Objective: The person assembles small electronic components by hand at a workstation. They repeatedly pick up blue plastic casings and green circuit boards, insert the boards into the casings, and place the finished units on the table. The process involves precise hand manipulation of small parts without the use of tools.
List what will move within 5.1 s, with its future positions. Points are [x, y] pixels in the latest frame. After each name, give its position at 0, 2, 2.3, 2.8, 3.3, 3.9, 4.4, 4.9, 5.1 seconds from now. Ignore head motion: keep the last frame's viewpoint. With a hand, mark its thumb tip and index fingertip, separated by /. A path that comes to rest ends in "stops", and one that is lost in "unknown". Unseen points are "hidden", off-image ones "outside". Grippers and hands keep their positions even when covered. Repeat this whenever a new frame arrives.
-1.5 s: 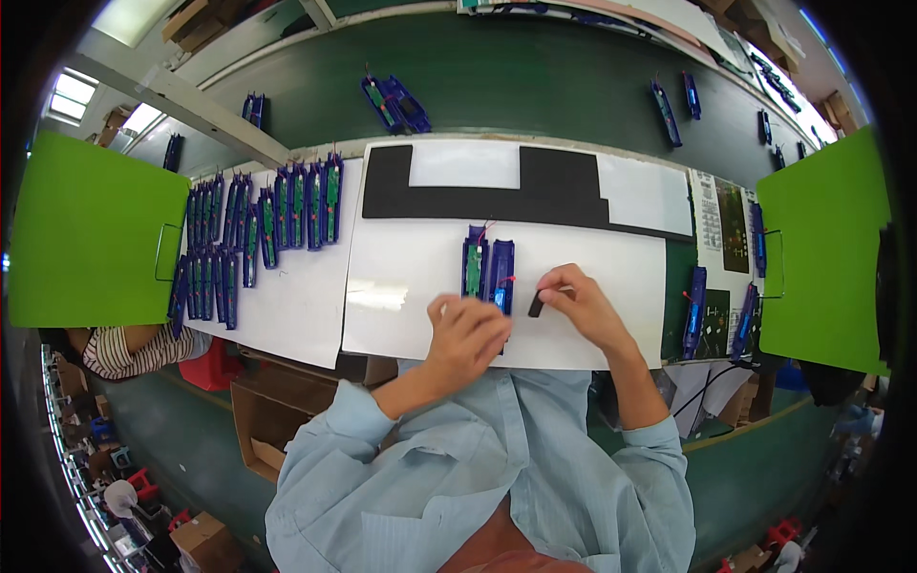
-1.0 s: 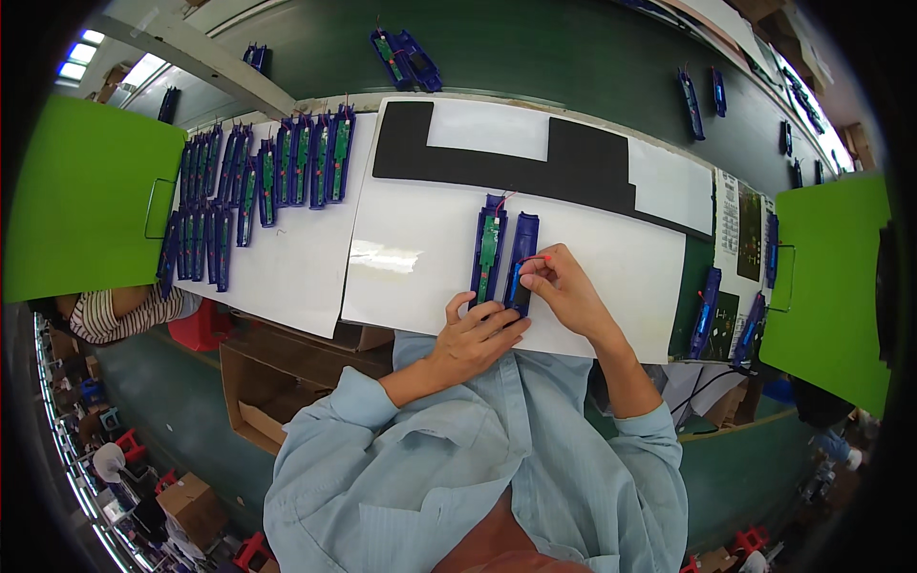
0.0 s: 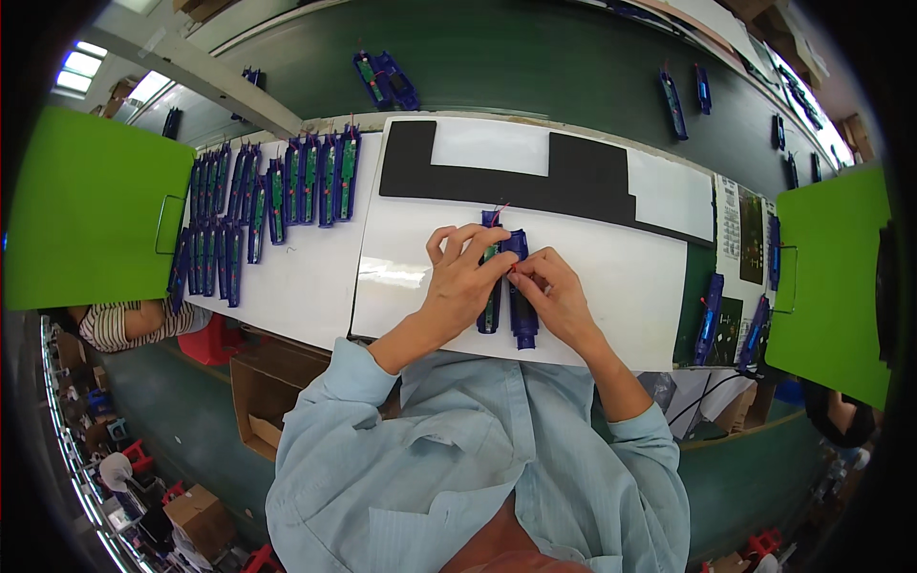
blue casing with green circuit board: [490, 272] [489, 282] [489, 281] [490, 281] [488, 282] [491, 276] [550, 87] [476, 6] [453, 13]
blue casing with battery: [521, 288] [515, 288] [515, 286] [515, 284] [515, 289] [520, 287] [579, 94] [502, 13] [478, 21]
blue casing with green circuit board: [673, 105] [673, 105] [673, 105] [673, 105] [673, 105] [673, 105] [599, 66] [578, 71] [578, 71]
black foam pad sheet with white backing: [549, 179] [549, 179] [549, 179] [549, 179] [549, 179] [549, 179] [549, 179] [552, 146] [568, 161]
left hand: [499, 270]/[512, 259] [508, 349]/[501, 325] [507, 349]/[502, 326] [509, 349]/[502, 324] [507, 353]/[502, 326] [502, 348]/[497, 327] [531, 206]/[523, 182] [488, 61]/[494, 52] [528, 82]/[530, 67]
right hand: [513, 277]/[515, 272] [504, 292]/[504, 287] [503, 290]/[504, 287] [507, 297]/[505, 295] [514, 311]/[503, 303] [523, 336]/[526, 287] [591, 105]/[594, 90] [557, 193]/[551, 162] [583, 217]/[567, 192]

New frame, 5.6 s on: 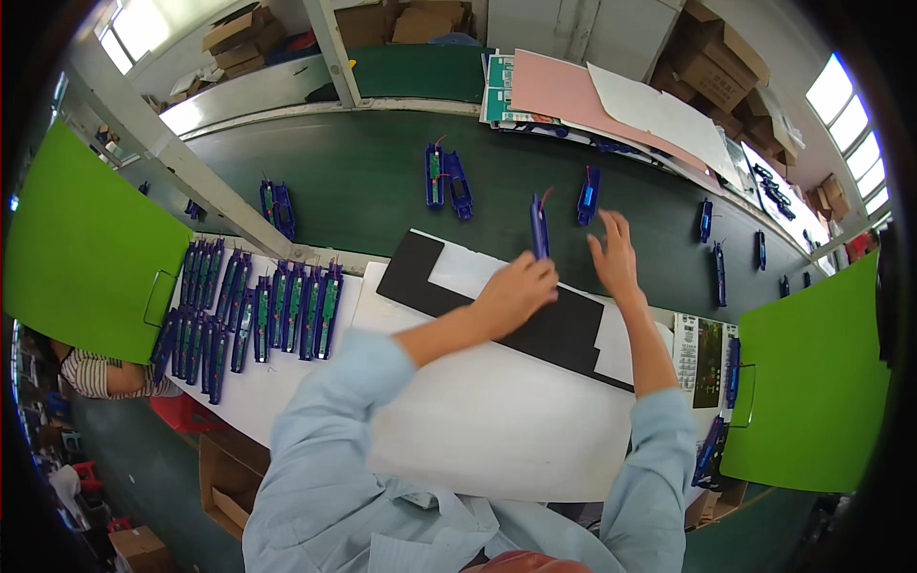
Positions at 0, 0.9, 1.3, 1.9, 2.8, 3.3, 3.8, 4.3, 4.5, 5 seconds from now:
blue casing with green circuit board: [540, 236] [469, 415] stops
blue casing with battery: [587, 195] [508, 422] [512, 427] [512, 427] [512, 419] [517, 422] [509, 445] [504, 448] [501, 446] [491, 449]
black foam pad sheet with white backing: [523, 309] [526, 312] [518, 334] [516, 326] stops
small black foam pad: hidden hidden hidden hidden [515, 435] [516, 430] [507, 452] hidden hidden hidden
left hand: [545, 306]/[544, 293] [436, 328]/[441, 295] [452, 361]/[457, 332] [559, 376]/[571, 336] [490, 478]/[511, 466] [489, 479]/[510, 466] [494, 419]/[499, 408] [488, 445]/[483, 436] [480, 471]/[477, 461] [458, 441]/[462, 433]
right hand: [587, 240]/[597, 215] [494, 476]/[498, 456] [580, 372]/[586, 357] [581, 350]/[586, 340] [515, 424]/[517, 417] [521, 407]/[528, 401] [508, 424]/[515, 421] [496, 431]/[498, 425] [485, 435]/[487, 430] [473, 430]/[474, 427]

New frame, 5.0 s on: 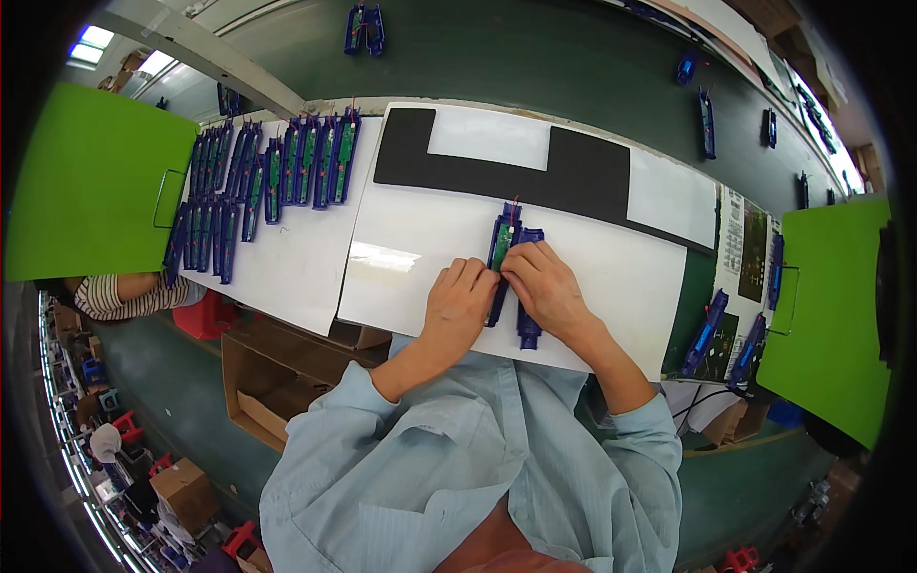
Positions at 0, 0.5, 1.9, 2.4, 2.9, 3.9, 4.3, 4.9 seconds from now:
blue casing with green circuit board: [502, 262] [500, 265] [503, 261] [527, 68] [500, 54] stops
blue casing with battery: [530, 289] [520, 292] [523, 297] [550, 92] [527, 63] stops
blue casing with green circuit board: [706, 126] [706, 126] [706, 126] [706, 126] [706, 126] [541, 267] [484, 313] [484, 283]
blue casing with battery: [685, 69] [685, 69] [685, 69] [685, 69] [649, 26] [549, 220] [531, 273] [515, 292]
left hand: [492, 289]/[496, 278] [491, 314]/[489, 291] [484, 332]/[489, 312] [524, 133]/[527, 106] [554, 205]/[553, 175] [509, 172]/[511, 150] [499, 265]/[502, 233] [587, 218]/[606, 185]
right hand: [508, 275]/[509, 270] [504, 276]/[506, 270] [502, 333]/[522, 283] [553, 104]/[564, 82] [617, 54]/[621, 47] [522, 296]/[540, 266] [518, 336]/[529, 301] [623, 153]/[630, 146]

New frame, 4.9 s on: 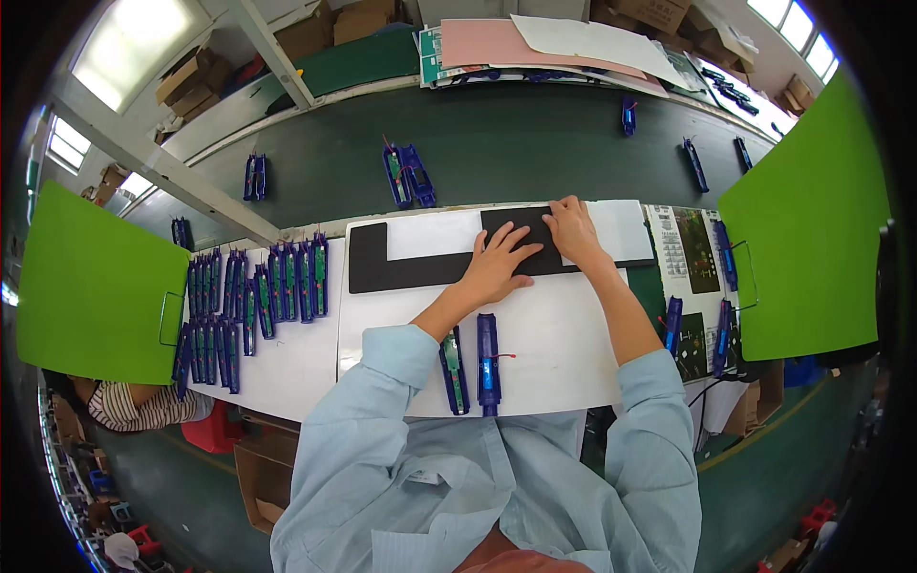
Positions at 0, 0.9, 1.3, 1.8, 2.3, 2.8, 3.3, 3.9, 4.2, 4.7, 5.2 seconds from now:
small black foam pad: hidden [548, 236] [504, 373] [492, 384] [489, 382] [495, 375] hidden hidden hidden hidden hidden
left hand: [529, 282]/[538, 249] [527, 283]/[534, 247] [489, 408]/[491, 394] [491, 423]/[493, 406] [492, 422]/[493, 405] [493, 423]/[492, 406] [473, 372]/[485, 360] [474, 353]/[474, 346] [464, 354]/[466, 345] [469, 370]/[464, 363] [454, 384]/[453, 377]
right hand: [547, 216]/[552, 208] [546, 239]/[551, 233] [512, 364]/[513, 361] [494, 369]/[497, 367] [493, 369]/[499, 363] [497, 356]/[500, 346] [486, 354]/[491, 311] [479, 356]/[482, 339] [478, 356]/[479, 353] [478, 363]/[477, 357] [463, 376]/[456, 365]

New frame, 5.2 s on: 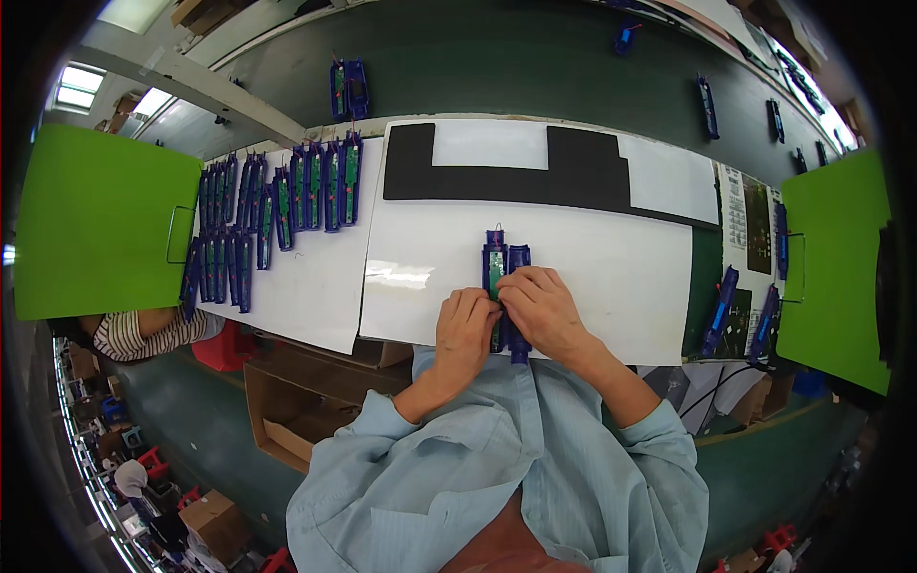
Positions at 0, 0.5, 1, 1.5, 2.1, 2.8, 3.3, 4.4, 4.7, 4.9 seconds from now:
blue casing with green circuit board: [494, 289] [495, 291] [498, 292] [495, 291] [495, 289] [493, 284] [501, 92] [446, 60] stops
blue casing with battery: [520, 304] [520, 305] [523, 306] [521, 310] [518, 309] [516, 308] [523, 134] [475, 71] stops
blue casing with green circuit board: [708, 109] [708, 109] [708, 109] [708, 109] [708, 109] [708, 109] [708, 109] [637, 61] [540, 138] [505, 241]
blue casing with battery: [623, 40] [623, 40] [623, 40] [623, 40] [623, 40] [623, 40] [623, 40] [647, 56] [549, 129] [531, 222]
left hand: [496, 315]/[496, 306] [490, 320]/[498, 311] [499, 337]/[495, 321] [509, 358]/[503, 331] [509, 360]/[502, 331] [507, 360]/[502, 330] [502, 159]/[495, 146] [565, 232]/[575, 218] [548, 219]/[530, 192] [520, 241]/[505, 221]
right hand: [508, 307]/[504, 294] [510, 308]/[506, 297] [511, 303]/[510, 297] [507, 299]/[510, 298] [505, 303]/[506, 301] [517, 333]/[522, 283] [518, 157]/[509, 124] [627, 83]/[651, 63] [557, 168]/[569, 130] [538, 266]/[550, 217]

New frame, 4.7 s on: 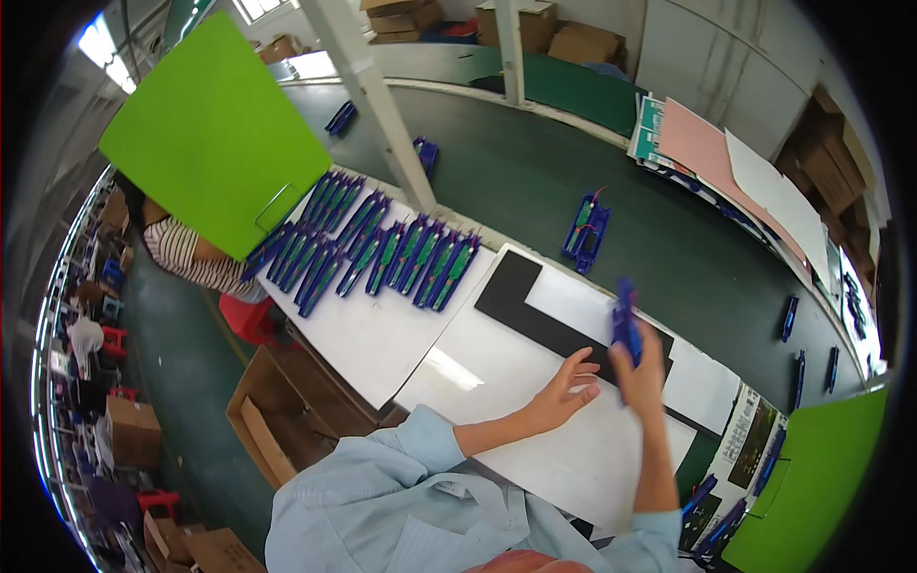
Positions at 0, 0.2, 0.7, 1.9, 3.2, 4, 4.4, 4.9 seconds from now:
blue casing with green circuit board: [620, 329] [554, 394] [557, 429] [552, 414] stops
blue casing with battery: [629, 321] [579, 388] [565, 434] [562, 431] [562, 434] stops
left hand: [591, 387]/[588, 358] [561, 393]/[556, 370] [571, 407]/[595, 389] [522, 476]/[536, 465] [543, 440]/[556, 431] [528, 429]/[537, 420] [533, 427]/[541, 421] [520, 469]/[529, 449]
right hand: [618, 348]/[642, 320] [565, 419]/[594, 386] [645, 396]/[656, 382] [564, 443]/[575, 428] [571, 416]/[575, 410] [556, 424]/[558, 419] [549, 421]/[552, 416] [548, 426]/[552, 424]

